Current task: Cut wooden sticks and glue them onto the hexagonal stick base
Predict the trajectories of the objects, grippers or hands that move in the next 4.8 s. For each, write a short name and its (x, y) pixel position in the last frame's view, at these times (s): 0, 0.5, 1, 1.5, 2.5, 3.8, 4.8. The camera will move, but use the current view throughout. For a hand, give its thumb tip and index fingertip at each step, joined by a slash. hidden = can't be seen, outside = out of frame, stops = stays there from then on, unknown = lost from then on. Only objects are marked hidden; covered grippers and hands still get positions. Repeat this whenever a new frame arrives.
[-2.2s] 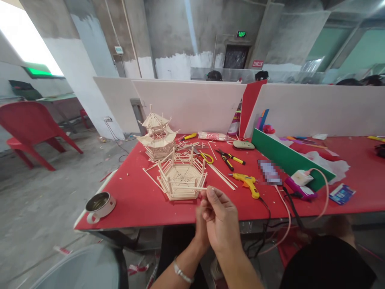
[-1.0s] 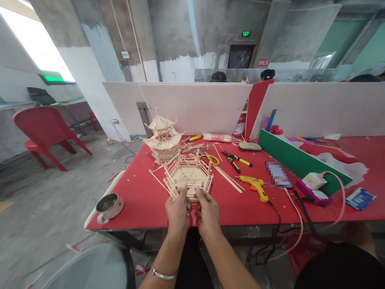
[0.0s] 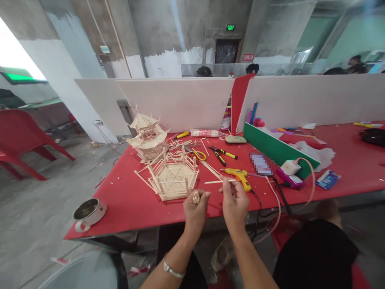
bundle of short wooden sticks: (196, 197) (213, 185) (214, 184) (214, 186) (207, 191) (207, 185) (207, 186)
left hand: (208, 191)/(206, 199) (222, 183)/(218, 187) (222, 185)/(219, 189) (221, 185)/(220, 190) (215, 183)/(214, 193) (217, 182)/(217, 185) (215, 182)/(212, 184)
right hand: (224, 182)/(221, 182) (225, 180)/(220, 178) (219, 185)/(215, 180) (219, 189)/(215, 182) (198, 150)/(200, 153) (219, 179)/(210, 176) (219, 186)/(213, 184)

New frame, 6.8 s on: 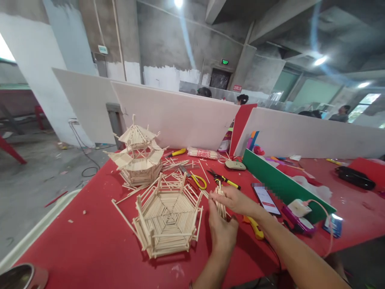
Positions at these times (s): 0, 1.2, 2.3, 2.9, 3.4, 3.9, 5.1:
bundle of short wooden sticks: (220, 201) hidden hidden (217, 206) (224, 207) hidden (231, 211)
left hand: (232, 215)/(212, 194) (223, 214)/(207, 199) (223, 207)/(213, 194) (220, 199)/(219, 203) (230, 201)/(227, 206) unknown
right hand: (213, 194)/(223, 202) (185, 182)/(186, 180) (190, 172)/(191, 173) (218, 213)/(215, 214) (226, 212)/(217, 212) (246, 225)/(234, 237) (236, 222)/(227, 211)

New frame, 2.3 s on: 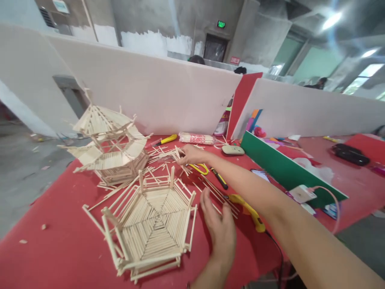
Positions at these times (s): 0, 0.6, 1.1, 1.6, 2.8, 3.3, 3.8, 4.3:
bundle of short wooden sticks: hidden (213, 204) (222, 206) hidden (230, 211) (231, 211) (228, 209) (228, 209)
left hand: (221, 205)/(208, 190) (216, 197)/(216, 199) (229, 201)/(225, 203) unknown
right hand: (180, 165)/(181, 166) (215, 212)/(211, 213) (224, 212)/(213, 212) (248, 228)/(234, 240) (236, 221)/(225, 209) (234, 223)/(222, 210) (236, 222)/(226, 206) (235, 222)/(226, 206)

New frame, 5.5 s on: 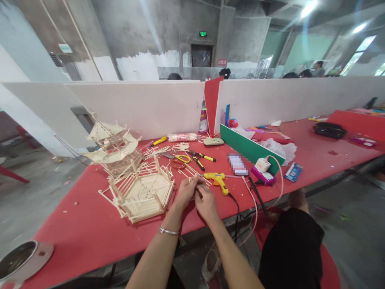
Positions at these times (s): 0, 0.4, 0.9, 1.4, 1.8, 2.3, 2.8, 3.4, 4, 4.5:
bundle of short wooden sticks: (191, 180) (191, 180) (191, 180) (189, 181) (188, 181) hidden hidden (185, 190) (183, 211) (181, 210)
left hand: (199, 175)/(205, 181) (200, 176)/(204, 181) (201, 178)/(205, 183) (201, 182)/(200, 185) (196, 177)/(197, 181) (191, 183)/(189, 173) (181, 212)/(186, 211) (188, 192)/(199, 196) (182, 213)/(181, 224) (179, 214)/(181, 222)
right hand: (196, 191)/(191, 185) (197, 194)/(190, 185) (196, 194)/(191, 186) (188, 181)/(189, 177) (205, 153)/(202, 155) (204, 201)/(208, 199) (200, 199)/(201, 200) (189, 182)/(183, 193) (193, 187)/(194, 188) (182, 198)/(192, 190)

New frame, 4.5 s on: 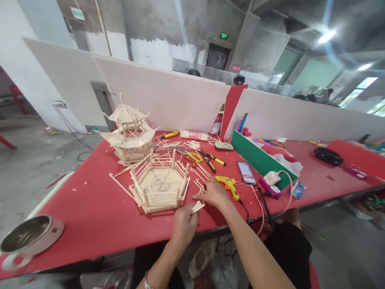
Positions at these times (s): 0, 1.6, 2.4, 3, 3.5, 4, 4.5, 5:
left hand: (195, 210)/(197, 219) (194, 208)/(200, 212) (194, 210)/(200, 211) (194, 205)/(199, 210) (194, 208)/(197, 215) stops
right hand: (196, 195)/(205, 189) (194, 155)/(191, 155) (194, 158)/(193, 160) (202, 180)/(208, 181) (206, 200)/(206, 198) (188, 160)/(188, 162) (202, 180)/(197, 180) (197, 167)/(196, 167)

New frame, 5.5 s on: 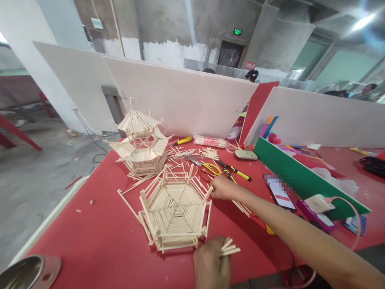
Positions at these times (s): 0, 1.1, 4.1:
bundle of short wooden sticks: (229, 248) (233, 257) hidden
left hand: (223, 247)/(229, 259) (230, 262)/(239, 266) (143, 168)/(141, 168)
right hand: (213, 195)/(214, 195) (234, 281)/(225, 270) (164, 163)/(167, 165)

